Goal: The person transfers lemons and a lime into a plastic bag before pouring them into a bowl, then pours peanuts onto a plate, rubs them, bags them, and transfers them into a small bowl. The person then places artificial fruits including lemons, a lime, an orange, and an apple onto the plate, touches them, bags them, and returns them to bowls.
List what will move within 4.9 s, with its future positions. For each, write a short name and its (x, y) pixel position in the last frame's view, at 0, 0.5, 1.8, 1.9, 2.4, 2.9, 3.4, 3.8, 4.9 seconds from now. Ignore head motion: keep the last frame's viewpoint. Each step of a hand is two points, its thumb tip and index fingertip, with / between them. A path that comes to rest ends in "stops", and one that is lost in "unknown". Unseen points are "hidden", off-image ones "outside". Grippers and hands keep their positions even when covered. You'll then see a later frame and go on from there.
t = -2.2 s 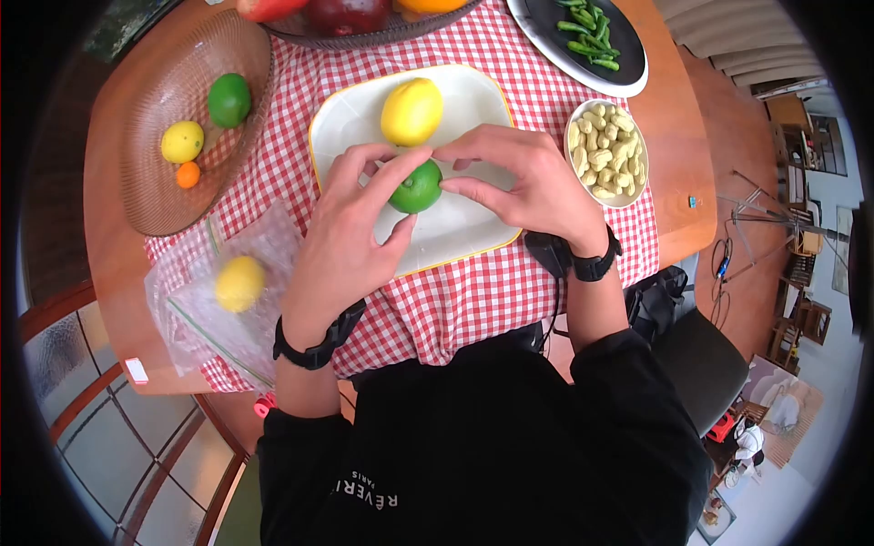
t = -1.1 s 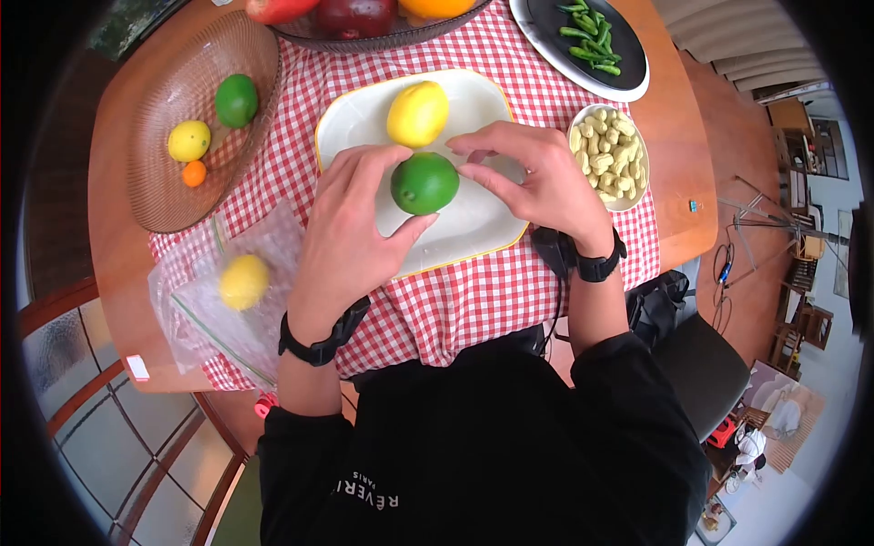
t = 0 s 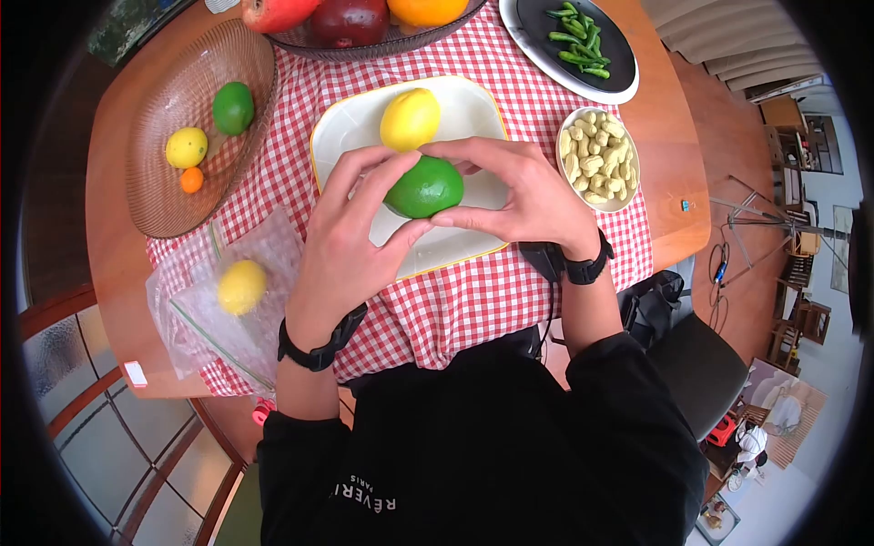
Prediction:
green lime: (423, 187) (448, 138) (481, 115) (452, 145) (422, 167) (266, 310) (262, 320) (252, 316) (220, 304)
yellow lemon: (242, 287) (242, 287) (242, 287) (242, 287) (243, 291) (231, 308) (233, 300) (233, 296) (248, 268)
clear zip bag with green seal: (242, 300) (242, 300) (242, 300) (247, 307) (248, 315) (238, 347) (246, 335) (247, 333) (232, 296)
left hand: (421, 221)/(419, 155) (394, 196)/(393, 163) (319, 305)/(311, 298) (311, 313)/(309, 302) (273, 348)/(268, 342) (291, 361)/(289, 366) (321, 368)/(318, 379) (293, 334)/(262, 321) (233, 339)/(218, 330)
right hand: (442, 221)/(426, 154) (466, 180)/(471, 110) (488, 168)/(496, 104) (472, 187)/(469, 129) (440, 232)/(443, 163) (295, 343)/(255, 310) (288, 345)/(250, 320) (292, 345)/(279, 332) (327, 363)/(274, 351)

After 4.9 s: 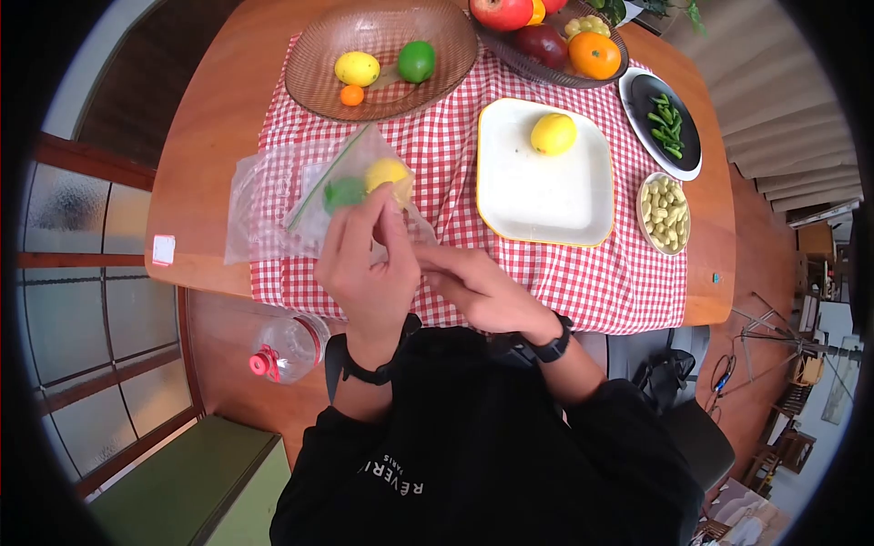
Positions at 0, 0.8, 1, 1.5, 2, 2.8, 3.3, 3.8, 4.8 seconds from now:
green lime: (345, 195) (368, 194) stops
large yellow lemon: (553, 134) (553, 134) (557, 152) (567, 165) (569, 166) (559, 174) (558, 175) (560, 167) (559, 164)
yellow lemon: (388, 180) (383, 156) stops
clear zip bag with green seal: (361, 195) (385, 181) stops
left hand: (387, 206)/(388, 185) (456, 234)/(463, 214) (492, 227)/(508, 207) (559, 173)/(576, 149) (551, 184)/(566, 147) (547, 192)/(556, 154) (545, 191)/(559, 153) (546, 184)/(551, 153) (543, 180)/(561, 142)
right hand: (440, 278)/(400, 245) (579, 163)/(558, 124) (581, 169)/(571, 132) (578, 187)/(584, 152) (576, 176)/(593, 151) (575, 190)/(574, 152) (573, 188)/(574, 153) (570, 184)/(575, 148) (573, 183)/(579, 145)

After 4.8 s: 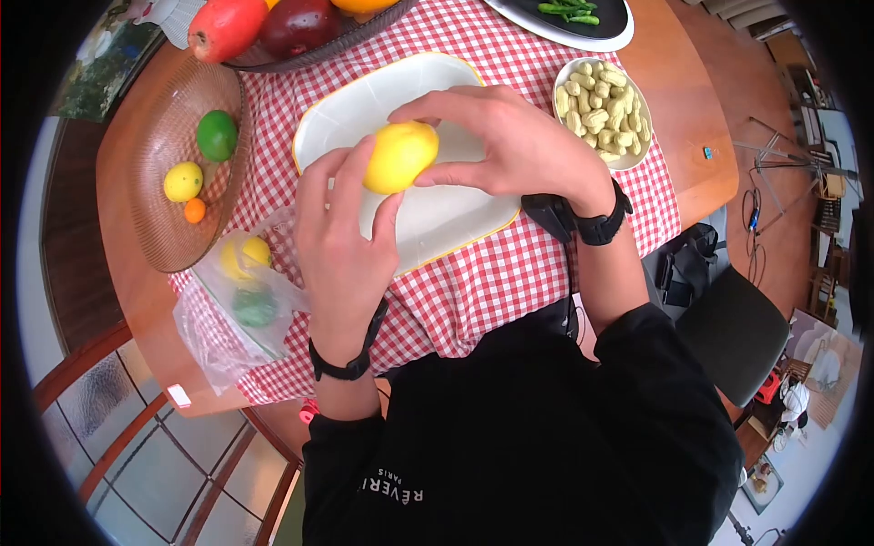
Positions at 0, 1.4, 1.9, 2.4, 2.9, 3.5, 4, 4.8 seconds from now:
left hand: (390, 193)/(372, 141) (396, 194)/(356, 151) (407, 195)/(393, 150) (404, 196)/(374, 135) (402, 200)/(386, 139) (399, 193)/(366, 139) (399, 189)/(363, 135) (400, 188)/(356, 140)

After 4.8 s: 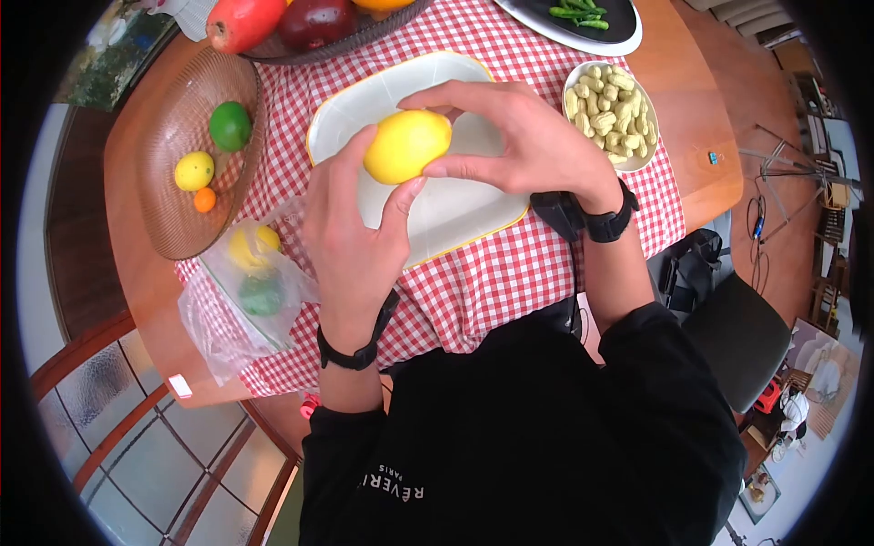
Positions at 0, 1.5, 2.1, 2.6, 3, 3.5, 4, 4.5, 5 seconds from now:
large yellow lemon: (407, 146) (444, 113) (365, 211) (294, 285) stops
left hand: (413, 181)/(373, 132) (357, 176)/(346, 162) (297, 306)/(270, 288) (288, 350)/(252, 335) (261, 373)/(249, 333) (263, 374)/(237, 346) (345, 172)/(315, 138) (345, 165)/(338, 142) (340, 165)/(350, 144)
right hand: (432, 174)/(406, 108) (446, 142)/(447, 85) (363, 251)/(362, 189) (314, 318)/(294, 291) (320, 293)/(289, 275) (400, 210)/(395, 202) (442, 97)/(423, 84) (464, 79)/(434, 69) (463, 75)/(437, 70)

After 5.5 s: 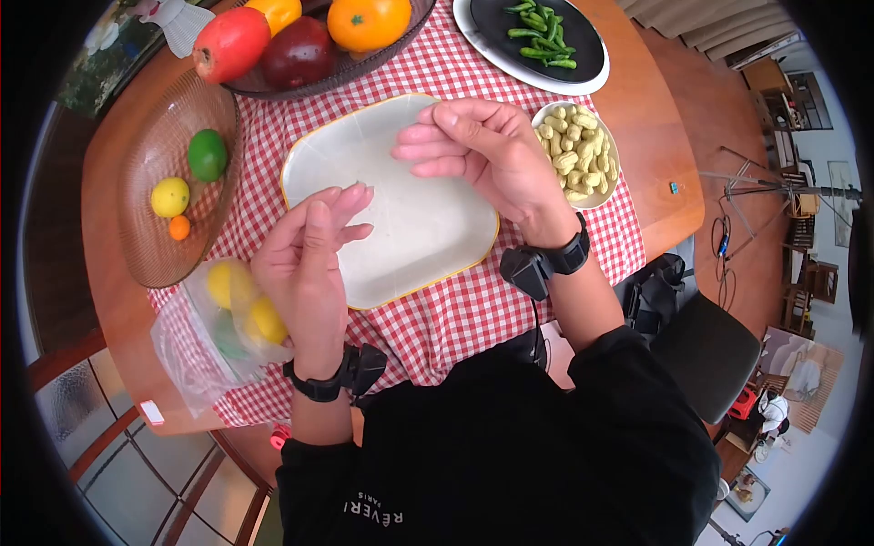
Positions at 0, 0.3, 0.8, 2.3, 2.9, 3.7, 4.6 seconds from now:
left hand: (314, 207)/(333, 188) (327, 198)/(335, 175) (361, 205)/(378, 201) (337, 205)/(346, 188) (302, 202)/(333, 171) (316, 212)/(335, 184) (346, 229)/(336, 206)
right hand: (445, 111)/(414, 117) (453, 111)/(402, 96) (437, 162)/(360, 139) (479, 105)/(411, 86) (473, 104)/(412, 89) (473, 103)/(411, 93) (445, 141)/(435, 123)

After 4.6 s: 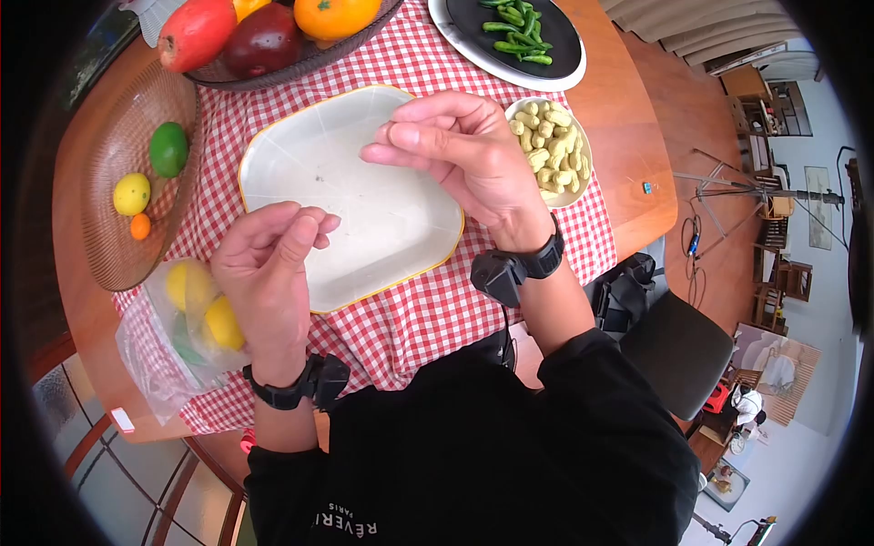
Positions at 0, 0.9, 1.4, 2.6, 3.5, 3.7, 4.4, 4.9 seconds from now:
left hand: (300, 229)/(290, 204) (250, 211)/(277, 166) (210, 225)/(259, 162) (165, 242)/(213, 265) (224, 270)/(253, 184) (351, 295)/(319, 172) (163, 183)/(146, 112) (176, 174)/(165, 124)
right hand: (407, 133)/(397, 114) (421, 110)/(378, 102) (443, 90)/(381, 89) (460, 85)/(461, 115) (429, 112)/(397, 105) (390, 152)/(373, 94) (370, 187)/(352, 147) (373, 177)/(358, 138)

